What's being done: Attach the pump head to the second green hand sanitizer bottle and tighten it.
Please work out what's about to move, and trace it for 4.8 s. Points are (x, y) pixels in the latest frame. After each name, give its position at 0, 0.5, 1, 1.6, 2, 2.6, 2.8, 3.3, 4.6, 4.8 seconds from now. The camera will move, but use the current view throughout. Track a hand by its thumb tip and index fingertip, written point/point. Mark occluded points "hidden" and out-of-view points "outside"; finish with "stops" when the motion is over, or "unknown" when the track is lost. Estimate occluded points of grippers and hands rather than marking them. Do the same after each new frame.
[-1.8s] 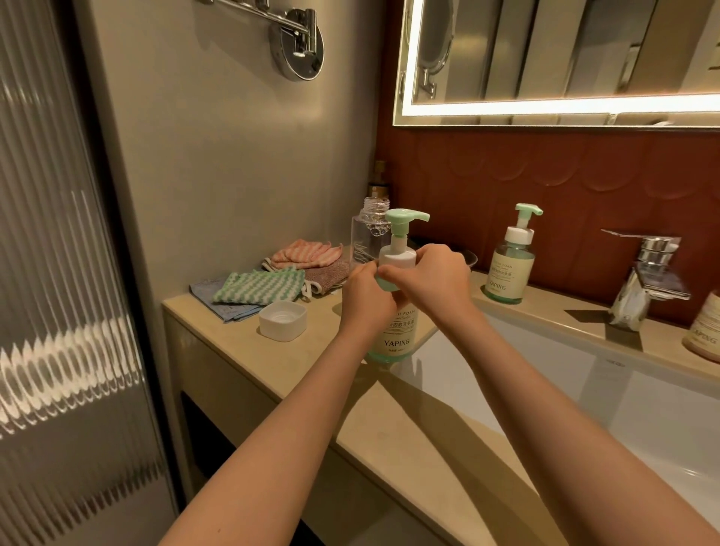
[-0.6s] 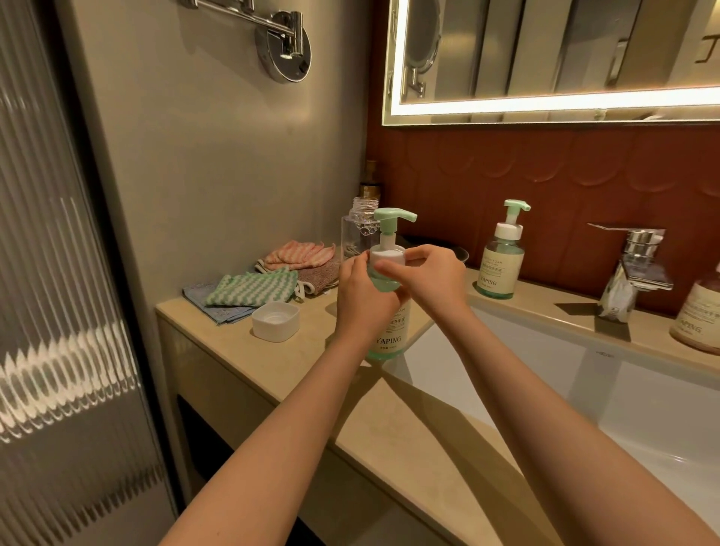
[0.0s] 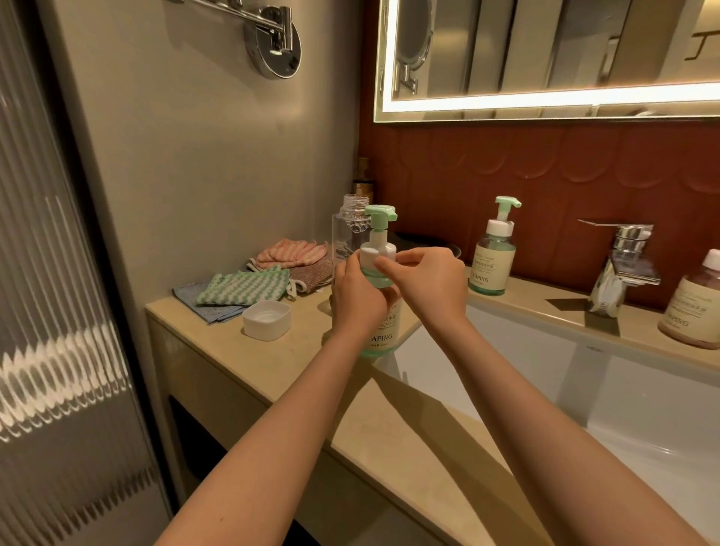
left hand: (391, 282)/(365, 252) (397, 267)/(367, 244) (386, 262)/(379, 251) (386, 259)/(368, 249) (397, 279)/(356, 241) (393, 280)/(361, 243) (397, 278)/(370, 246) (395, 282)/(360, 241) (401, 297)/(374, 283) (385, 298)/(368, 280)
right hand: (378, 248)/(391, 251) (370, 239)/(379, 217) (362, 252)/(372, 237) (358, 251)/(380, 236) (350, 250)/(388, 252) (356, 253)/(394, 252) (353, 261)/(385, 242) (356, 255)/(384, 239) (364, 261)/(375, 254) (367, 256)/(380, 255)

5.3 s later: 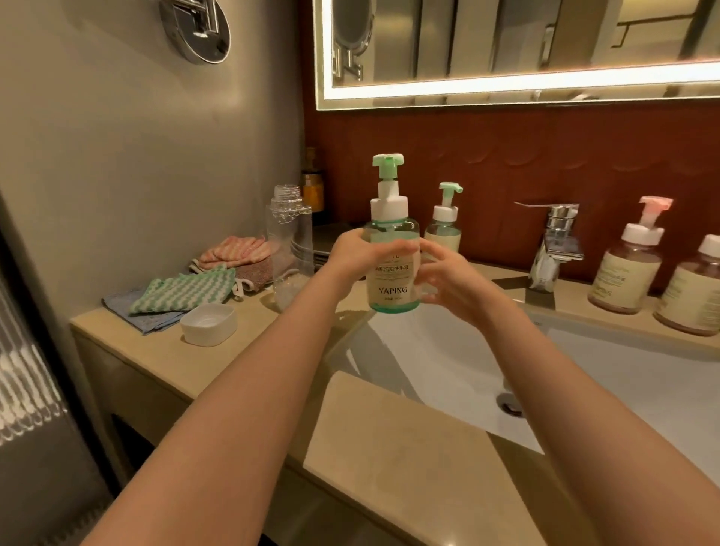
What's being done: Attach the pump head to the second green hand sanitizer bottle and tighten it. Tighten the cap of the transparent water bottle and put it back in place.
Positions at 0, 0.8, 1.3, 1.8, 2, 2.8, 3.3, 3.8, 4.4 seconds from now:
green hand sanitizer bottle: (393, 266) (488, 250) (496, 247) (460, 235) stops
green pump head with white collar: (388, 187) (492, 205) (503, 204) stops
clear water bottle with foam residue: (290, 249) (290, 249) (290, 249) (290, 249) (290, 249) (290, 249) (296, 252) (299, 261) (303, 265)
white square bottle cap: (208, 323) (208, 323) (208, 323) (208, 323) (208, 323) (258, 232) (303, 164) (307, 195) (308, 185)
left hand: (420, 242)/(396, 235) (490, 245)/(487, 255) (479, 247)/(486, 257) (352, 247)/(370, 248) (282, 255)/(297, 261) (258, 213)/(253, 226) (314, 212)/(256, 192) (320, 229)/(298, 205) (319, 222)/(306, 203)
right hand: (403, 279)/(396, 243) (477, 263)/(500, 247) (482, 265)/(510, 249) (361, 268)/(357, 256) (300, 292)/(290, 281) (241, 252)/(262, 213) (286, 165)/(297, 131) (297, 199)/(292, 180) (271, 180)/(280, 164)

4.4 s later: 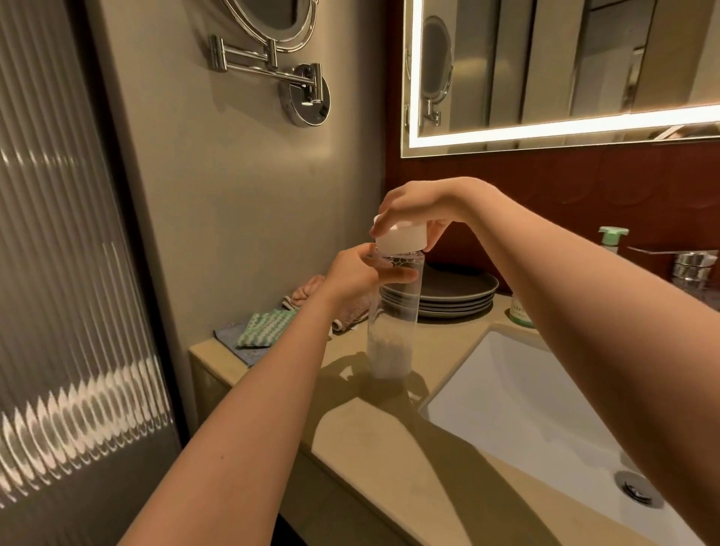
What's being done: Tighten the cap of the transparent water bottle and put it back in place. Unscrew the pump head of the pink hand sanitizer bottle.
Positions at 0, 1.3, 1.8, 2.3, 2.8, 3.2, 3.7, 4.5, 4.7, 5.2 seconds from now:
clear water bottle with foam residue: (394, 312) (388, 322) (377, 313) (383, 307) (365, 308) (372, 297) (372, 293) (385, 294) (385, 294) hidden
white square bottle cap: (401, 234) (398, 248) (399, 241) (396, 233) (377, 242) (373, 238) (370, 237) (385, 238) (385, 238) hidden
left hand: (415, 272)/(399, 252) (414, 280)/(397, 263) (419, 275)/(392, 247) (417, 266)/(393, 245) (392, 266)/(368, 249) (389, 260)/(358, 243) (388, 264)/(343, 241) (647, 272)/(650, 269) outside outside
right hand: (372, 233)/(377, 216) (369, 233)/(389, 217) (370, 236)/(408, 238) (383, 220)/(411, 233) (373, 254)/(396, 251) (382, 254)/(379, 268) (393, 262)/(393, 268) (651, 280)/(644, 284) outside outside

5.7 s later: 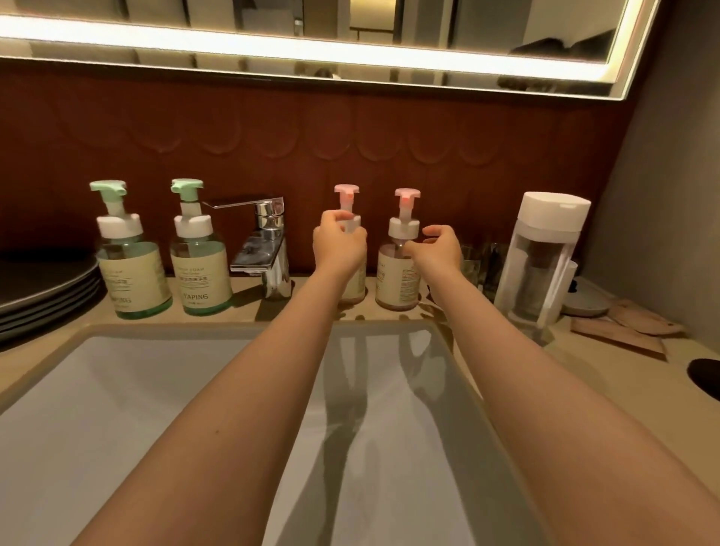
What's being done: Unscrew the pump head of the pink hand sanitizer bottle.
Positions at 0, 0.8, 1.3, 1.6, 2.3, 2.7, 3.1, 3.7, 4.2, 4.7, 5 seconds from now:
pink hand sanitizer bottle: (350, 274) (350, 277) (356, 293) (445, 345) (636, 402) (629, 401) (595, 409) (593, 417) (596, 422) (586, 412) (581, 410)
pink pump head with white collar: (347, 205) (352, 212) (362, 202) (442, 222) (645, 285) (637, 286) (615, 286) (610, 297) stops
pink hand sanitizer bottle with pump: (398, 266) (395, 271) (420, 285) (518, 328) (709, 382) (706, 381) outside stops
left hand: (358, 219)/(348, 210) (372, 234)/(349, 228) (389, 231)/(361, 226) (479, 257)/(441, 249) (694, 331)/(624, 306) (679, 332)/(612, 303) (611, 344)/(565, 303) (644, 373)/(602, 329) (654, 370)/(596, 321) (631, 363)/(578, 309) (627, 362)/(579, 315)
right hand: (402, 242)/(423, 227) (384, 230)/(410, 225) (404, 232)/(436, 226) (493, 254)/(527, 244) (676, 306)/(714, 303) (689, 306)/outside (565, 290)/(623, 260) (571, 318)/(588, 281) (636, 302)/(631, 267) (585, 314)/(602, 281) (623, 310)/(611, 282)

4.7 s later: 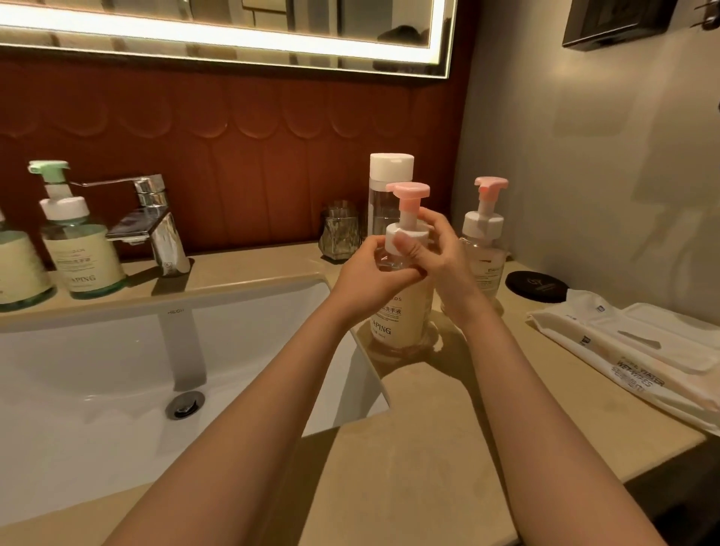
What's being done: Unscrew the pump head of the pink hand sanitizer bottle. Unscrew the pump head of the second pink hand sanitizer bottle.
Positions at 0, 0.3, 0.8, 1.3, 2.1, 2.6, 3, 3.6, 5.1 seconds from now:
pink pump head with white collar: (408, 217) (405, 218) (408, 215) (402, 214) (351, 163) (304, 154) (300, 237) (358, 274) (367, 282)
left hand: (426, 262)/(401, 234) (422, 262)/(402, 239) (421, 264)/(403, 240) (425, 237)/(412, 215) (375, 158)/(365, 159) (313, 136)/(309, 153) (314, 222)/(276, 220) (369, 273)/(335, 281) (417, 150)/(389, 130)
right hand: (390, 232)/(406, 209) (411, 224)/(412, 209) (401, 232)/(426, 207) (414, 226)/(400, 221) (375, 264)/(394, 227) (377, 260)/(407, 220) (377, 261)/(414, 222) (373, 261)/(409, 218) (466, 200)/(463, 191)

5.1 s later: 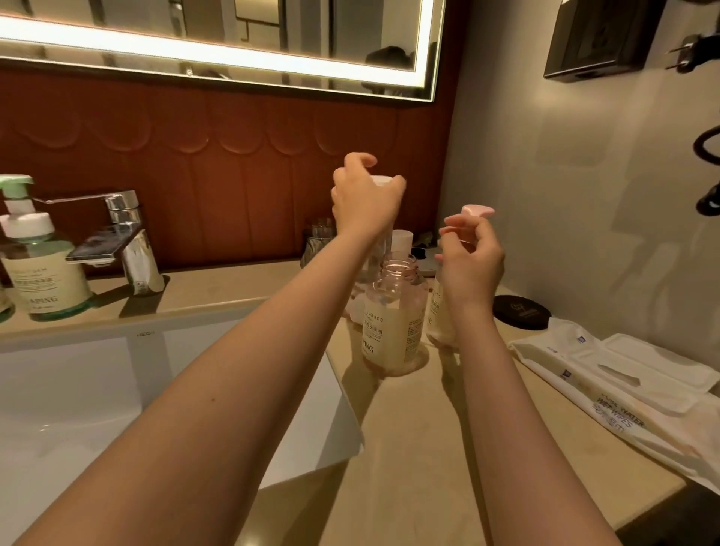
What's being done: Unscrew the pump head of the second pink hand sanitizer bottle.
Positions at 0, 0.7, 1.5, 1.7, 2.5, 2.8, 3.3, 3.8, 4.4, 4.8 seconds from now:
clear bottle filled with liquid: (375, 248) (373, 243) (303, 333) (315, 385) (398, 417) (414, 410) (438, 392) (452, 417) (449, 392) (454, 395)
white square bottle cap: (381, 184) (366, 180) (325, 200) (341, 221) (410, 248) (427, 245) (450, 239) (453, 231) (453, 235) (454, 236)
left hand: (399, 176)/(373, 155) (390, 213)/(354, 195) (347, 246)/(298, 224) (358, 264)/(310, 248) (433, 324)/(398, 265) (457, 316)/(410, 261) (468, 310)/(430, 255) (466, 246)/(427, 200) (481, 246)/(429, 177) (480, 252)/(451, 204)
right hand: (448, 229)/(446, 220) (426, 224)/(417, 211) (282, 215)/(352, 163) (297, 227)/(371, 178) (416, 249)/(403, 228) (456, 216)/(431, 226) (423, 263)/(456, 226) (453, 246)/(458, 220) (405, 281)/(457, 232) (404, 276)/(471, 229)

